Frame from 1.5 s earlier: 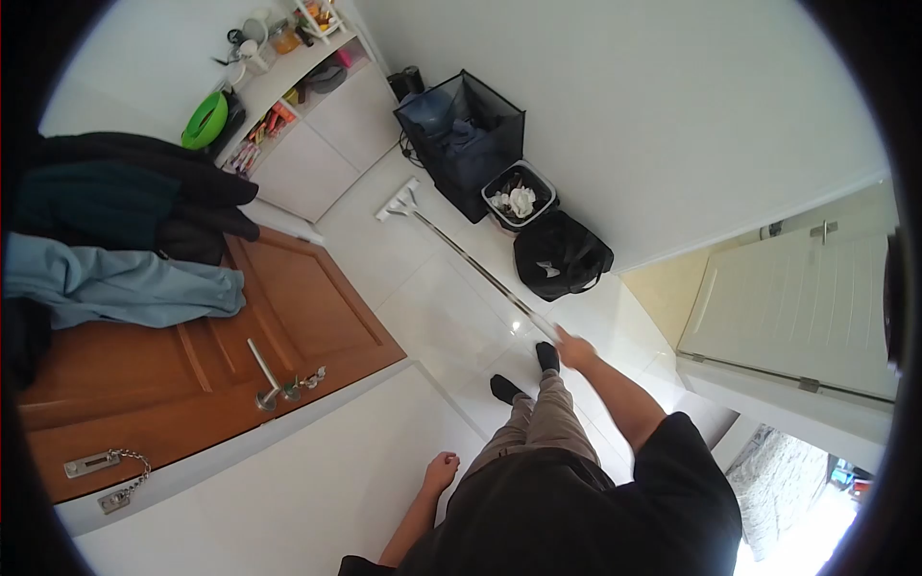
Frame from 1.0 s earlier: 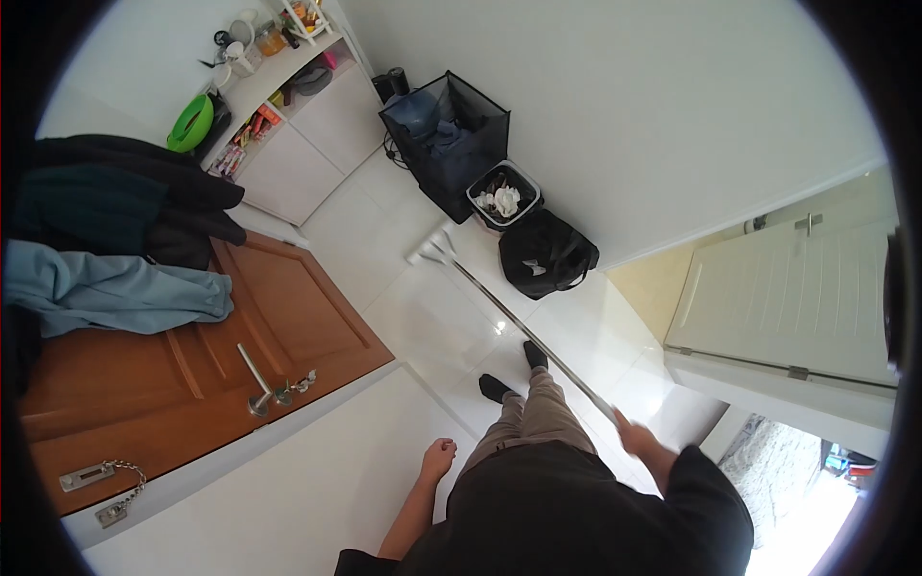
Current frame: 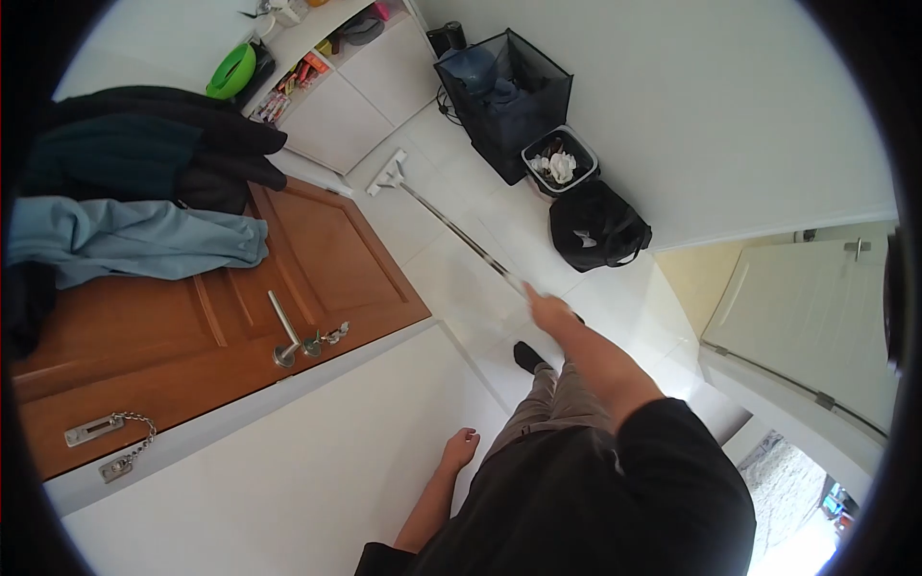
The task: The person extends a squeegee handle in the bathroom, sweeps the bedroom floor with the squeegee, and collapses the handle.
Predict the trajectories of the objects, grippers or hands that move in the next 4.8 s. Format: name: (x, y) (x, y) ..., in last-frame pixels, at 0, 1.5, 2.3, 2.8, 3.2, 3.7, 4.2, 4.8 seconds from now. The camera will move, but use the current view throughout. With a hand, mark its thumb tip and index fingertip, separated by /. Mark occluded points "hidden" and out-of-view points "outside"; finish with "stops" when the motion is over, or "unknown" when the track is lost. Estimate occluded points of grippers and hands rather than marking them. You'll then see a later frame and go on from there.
white squeegee mop with metal pole: (458, 232) (593, 356) (631, 411) (650, 461) (692, 450) (669, 465) (691, 447) (681, 419)
left hand: (477, 434)/(472, 431) (587, 476)/(582, 474) (630, 517)/(622, 514) (651, 505)/(647, 501) (658, 501)/(652, 497) (659, 511)/(653, 507) (659, 505)/(651, 502) (649, 515)/(641, 512)
right hand: (534, 307)/(527, 283) (686, 407)/(682, 386) (685, 441)/(686, 431) (722, 478)/(722, 463) (772, 475)/(777, 464) (735, 470)/(735, 457) (766, 456)/(768, 442) (731, 461)/(734, 452)

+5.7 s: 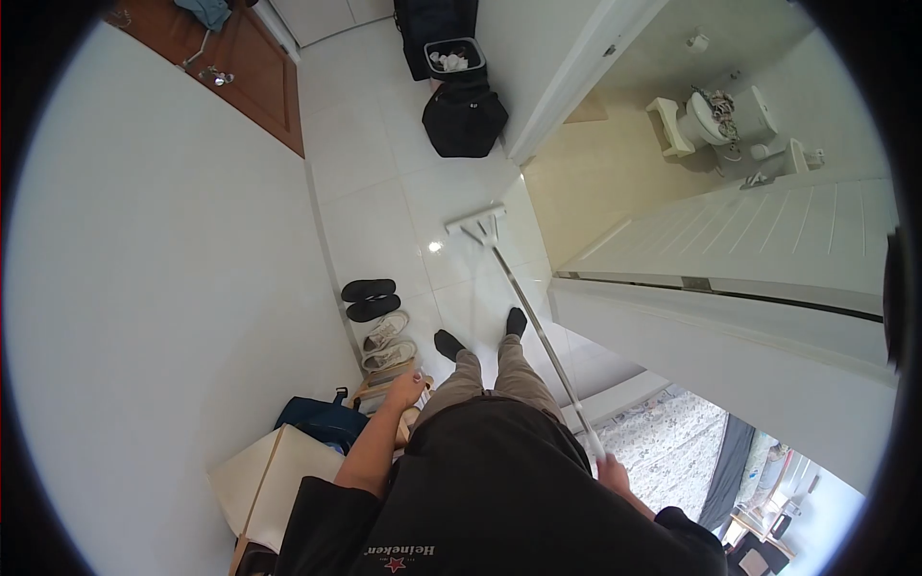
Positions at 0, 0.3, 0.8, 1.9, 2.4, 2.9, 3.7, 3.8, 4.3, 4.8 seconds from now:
white squeegee mop with metal pole: (532, 317) (519, 258) (550, 283) (567, 306) (568, 376) (551, 330) (533, 359) (550, 379) (557, 357) (640, 415)
left hand: (424, 380)/(418, 378) (432, 381)/(426, 377) (465, 420)/(457, 415) (494, 436)/(485, 429) (481, 436)/(473, 430) (479, 438)/(469, 431) (500, 432)/(489, 418) (512, 423)/(500, 394) (571, 349)/(557, 354) (666, 414)/(651, 416)
right hand: (599, 459)/(606, 457) (565, 373)/(574, 376) (589, 384)/(593, 393) (601, 397)/(606, 413) (603, 495)/(609, 494) (583, 414)/(590, 420) (584, 438)/(582, 416) (586, 448)/(573, 423) (606, 404)/(616, 401) (730, 473)/(729, 473)

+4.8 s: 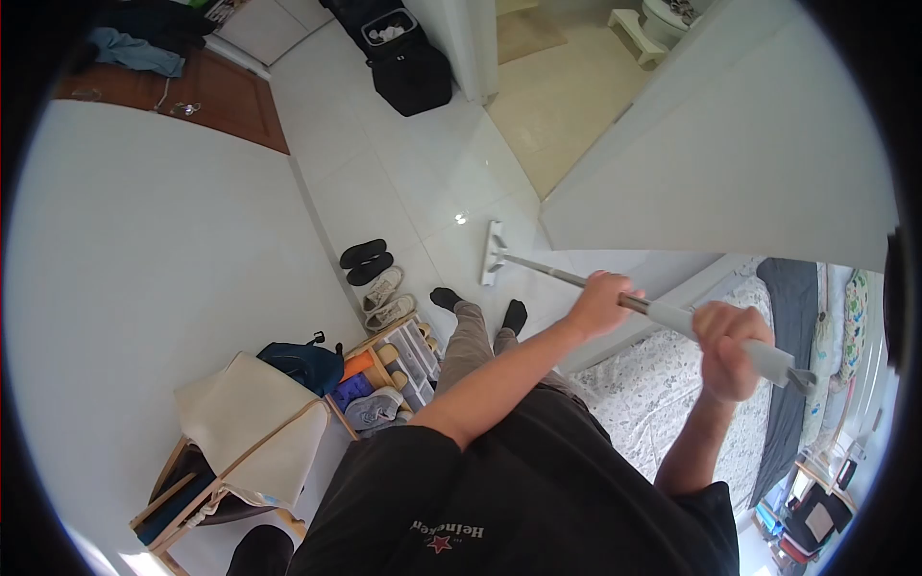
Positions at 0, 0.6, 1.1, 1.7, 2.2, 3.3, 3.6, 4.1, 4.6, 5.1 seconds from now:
white squeegee mop with metal pole: (565, 276) (562, 252) (550, 226) (624, 339) (685, 408) (518, 207) (447, 42) hidden hidden hidden
left hand: (639, 292)/(617, 298) (602, 302)/(598, 301) (561, 280)/(548, 275) (633, 390)/(630, 389) (684, 455)/(679, 449) (575, 250)/(578, 200) (476, 141)/(479, 119) (346, 168)/(344, 179) (547, 2)/(543, 10) (535, 11)/(524, 15)
right hand: (728, 343)/(731, 349) (697, 391)/(700, 393) (581, 357)/(589, 353) (710, 465)/(707, 472) (742, 526)/(738, 531) unknown

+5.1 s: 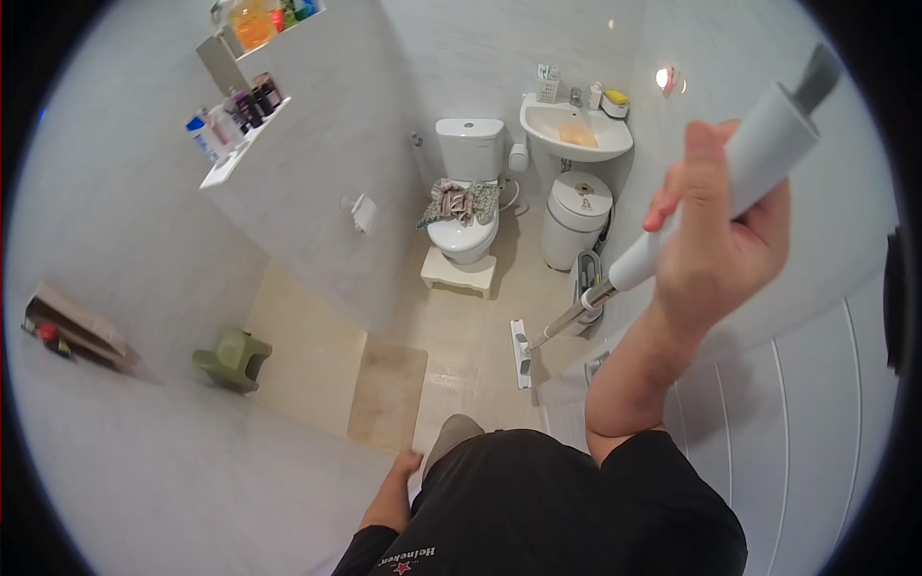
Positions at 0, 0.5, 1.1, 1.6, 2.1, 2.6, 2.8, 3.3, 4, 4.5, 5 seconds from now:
white squeegee mop with metal pole: (573, 312) (551, 131) (608, 73) (642, 151) (646, 155) (647, 161) (658, 147) (677, 94) (672, 123) (665, 118) (656, 116)
left hand: (424, 454)/(419, 461) (412, 354)/(408, 360) (623, 136)/(633, 126) (649, 183)/(640, 187) (639, 190)/(641, 191) (636, 199)/(638, 197) (653, 185)/(654, 187) (686, 135)/(680, 132) (667, 178)/(662, 170) (665, 171)/(667, 171) (658, 167)/(658, 164)
right hand: (701, 129)/(701, 143) outside/(655, 6) (652, 12)/(654, 20) (655, 115)/(656, 118) (655, 123)/(659, 124) (658, 123)/(660, 125) (678, 110)/(679, 116) (710, 37)/(710, 42) (699, 66)/(701, 75) (697, 60)/(699, 69) (685, 59)/(690, 64)

